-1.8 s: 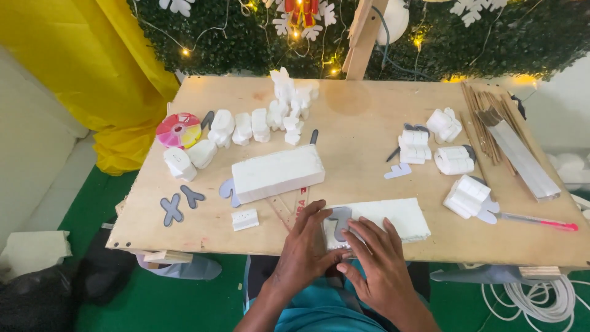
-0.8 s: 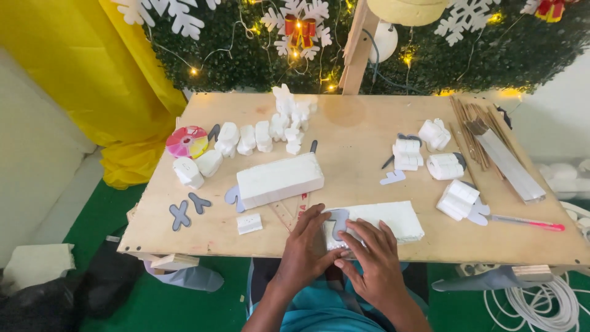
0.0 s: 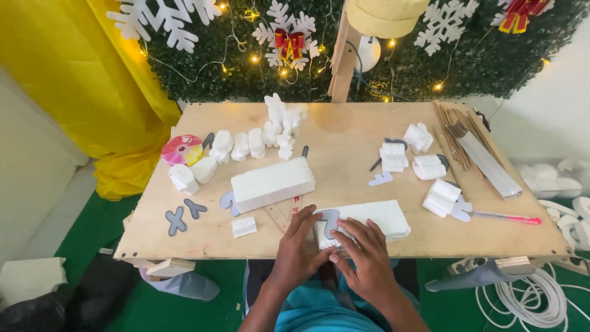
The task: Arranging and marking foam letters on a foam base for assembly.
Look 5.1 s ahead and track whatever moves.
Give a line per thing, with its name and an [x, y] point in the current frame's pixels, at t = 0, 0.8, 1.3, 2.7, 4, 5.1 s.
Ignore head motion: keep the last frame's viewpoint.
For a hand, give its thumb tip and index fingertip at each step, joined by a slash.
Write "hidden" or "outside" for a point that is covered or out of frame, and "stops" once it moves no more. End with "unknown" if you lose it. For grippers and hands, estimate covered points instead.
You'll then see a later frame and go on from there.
black pen with clear barrel: [379, 161] [379, 161] [379, 161] hidden [346, 178] [345, 180]
left hand: [336, 248]/[321, 215] [333, 246]/[318, 212] [332, 245]/[316, 209] [331, 241]/[317, 208] [283, 216]/[269, 195] [232, 200]/[228, 184]
right hand: [333, 254]/[332, 233] [391, 236]/[396, 217] [389, 234]/[396, 217] [366, 165]/[375, 168] [349, 205]/[348, 192] [345, 207]/[346, 193]

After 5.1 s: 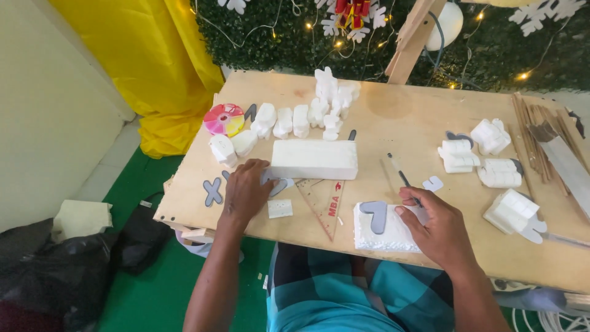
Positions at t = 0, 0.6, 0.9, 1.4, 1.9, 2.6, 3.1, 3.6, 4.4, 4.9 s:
black pen with clear barrel: [403, 178] [405, 177] [417, 167] [430, 166] [428, 176] stops
left hand: [273, 180]/[270, 163] [285, 173]/[279, 162] [362, 231]/[363, 211] [387, 252]/[381, 225] [383, 257]/[378, 226] [380, 257]/[375, 224] [376, 258]/[371, 229] [375, 260]/[373, 228] [377, 265]/[371, 227] [380, 267]/[371, 229]
right hand: [399, 209]/[401, 193] [406, 204]/[403, 191] [424, 201]/[413, 183] [424, 201]/[436, 176] [421, 203]/[424, 191] [420, 202]/[420, 186] [418, 202]/[418, 189] [417, 202]/[419, 193] stops

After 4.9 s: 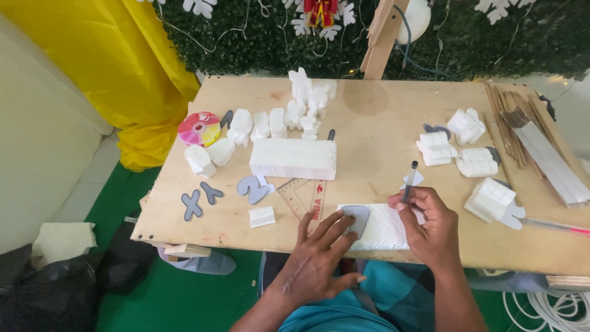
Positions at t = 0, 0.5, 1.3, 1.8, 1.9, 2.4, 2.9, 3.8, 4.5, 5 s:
black pen with clear barrel: [409, 183] [409, 182] [409, 182] [416, 187] [418, 190] [431, 207] [401, 212] [400, 206] [408, 195] [419, 211]
left hand: [366, 278]/[355, 237] [365, 276]/[356, 236] [364, 272]/[357, 235] [368, 274]/[356, 236] [369, 273]/[359, 234] [366, 266]/[367, 226] stops
right hand: [400, 205]/[400, 196] [399, 205]/[400, 195] [399, 204]/[400, 195] [399, 205]/[400, 197] [402, 205]/[403, 198] [402, 208]/[402, 205] [379, 226]/[378, 229] [378, 221]/[381, 220] [385, 207]/[386, 212] [394, 216]/[392, 206]

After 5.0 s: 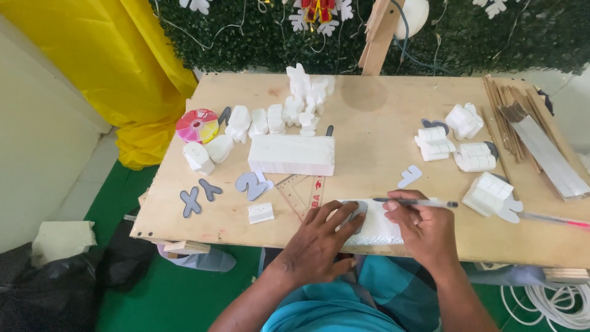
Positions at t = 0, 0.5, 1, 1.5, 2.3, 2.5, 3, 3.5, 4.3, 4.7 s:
black pen with clear barrel: [415, 202] [405, 225] [399, 239] [394, 256] [402, 250] [400, 249] [405, 248] [425, 224] [385, 181] [380, 183]
left hand: [359, 261]/[362, 217] [357, 261]/[363, 220] [357, 262]/[363, 220] [354, 264]/[364, 217] [344, 256]/[363, 214] [339, 253]/[364, 217] [336, 253]/[363, 217] [338, 256]/[362, 216] [350, 241]/[362, 212] [350, 248]/[363, 213]
right hand: [391, 208]/[388, 198] [383, 220]/[384, 208] [378, 231]/[380, 218] [373, 246]/[376, 232] [377, 246]/[376, 240] [377, 247]/[376, 240] [380, 245]/[380, 239] [396, 220]/[395, 211] [364, 189]/[363, 193] [361, 190]/[359, 195]

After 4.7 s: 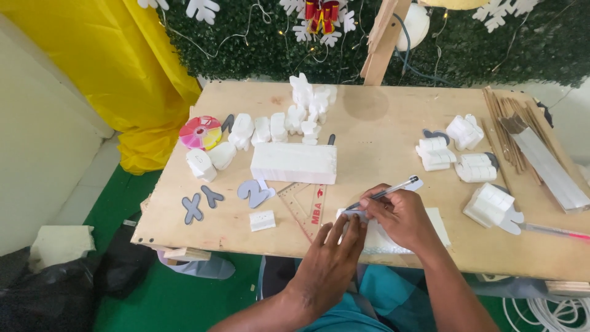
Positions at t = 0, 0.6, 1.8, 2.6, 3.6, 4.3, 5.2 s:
black pen with clear barrel: [382, 194] [385, 195] [407, 199] [396, 196] [385, 197] [380, 201] [369, 189]
left hand: [351, 258]/[364, 223] [345, 266]/[365, 225] [347, 276]/[366, 229] [360, 265]/[365, 226] [366, 256]/[366, 225] [368, 257]/[369, 227] [360, 255]/[367, 226]
right hand: [362, 201]/[360, 205] [366, 203]/[364, 206] [384, 208]/[384, 210] [374, 205]/[372, 203] [365, 203]/[364, 205] [360, 210]/[358, 211] [354, 199]/[355, 208]

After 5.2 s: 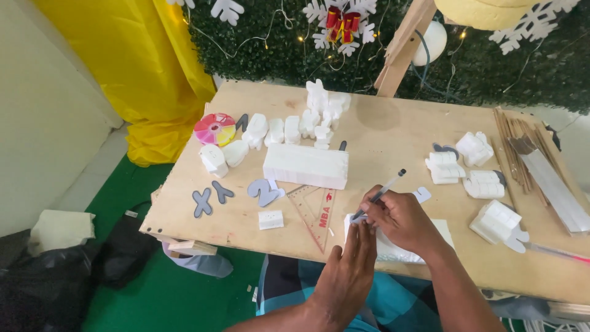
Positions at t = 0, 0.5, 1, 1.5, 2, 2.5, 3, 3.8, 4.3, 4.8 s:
black pen with clear barrel: [379, 195] [374, 192] [377, 190] [378, 192] [389, 205] [388, 207] [417, 206] [394, 236] [400, 220] [397, 218]
left hand: [365, 259]/[374, 231] [366, 262]/[374, 233] [364, 262]/[375, 233] [365, 260]/[374, 233] [370, 261]/[374, 231] [372, 263]/[373, 230] [367, 262]/[371, 233] [363, 250]/[373, 225] [366, 236]/[376, 212] [365, 234]/[374, 211]
right hand: [364, 203]/[364, 212] [361, 203]/[361, 210] [362, 201]/[361, 209] [362, 203]/[362, 211] [371, 211]/[365, 212] [371, 212]/[365, 219] [395, 204]/[380, 213] [377, 228]/[376, 217] [384, 209]/[383, 201] [386, 208]/[384, 200]

